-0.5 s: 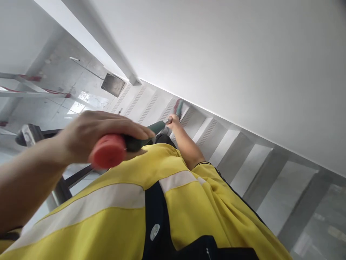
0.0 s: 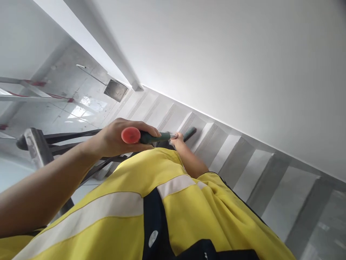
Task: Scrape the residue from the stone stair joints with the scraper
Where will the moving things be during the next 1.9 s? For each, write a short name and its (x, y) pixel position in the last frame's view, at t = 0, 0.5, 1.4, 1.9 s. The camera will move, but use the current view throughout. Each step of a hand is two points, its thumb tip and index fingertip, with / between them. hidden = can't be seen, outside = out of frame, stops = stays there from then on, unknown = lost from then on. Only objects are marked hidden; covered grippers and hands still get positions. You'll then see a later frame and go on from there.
long-handled green scrub broom with red end cap: (163, 136) (156, 136) (173, 131) (173, 130)
left hand: (151, 144)/(157, 132) (122, 160)/(137, 147) (166, 162)/(182, 157) (170, 159)/(184, 153)
right hand: (176, 131)/(180, 132) (172, 132)/(175, 135) (181, 117)/(183, 120) (179, 114)/(181, 117)

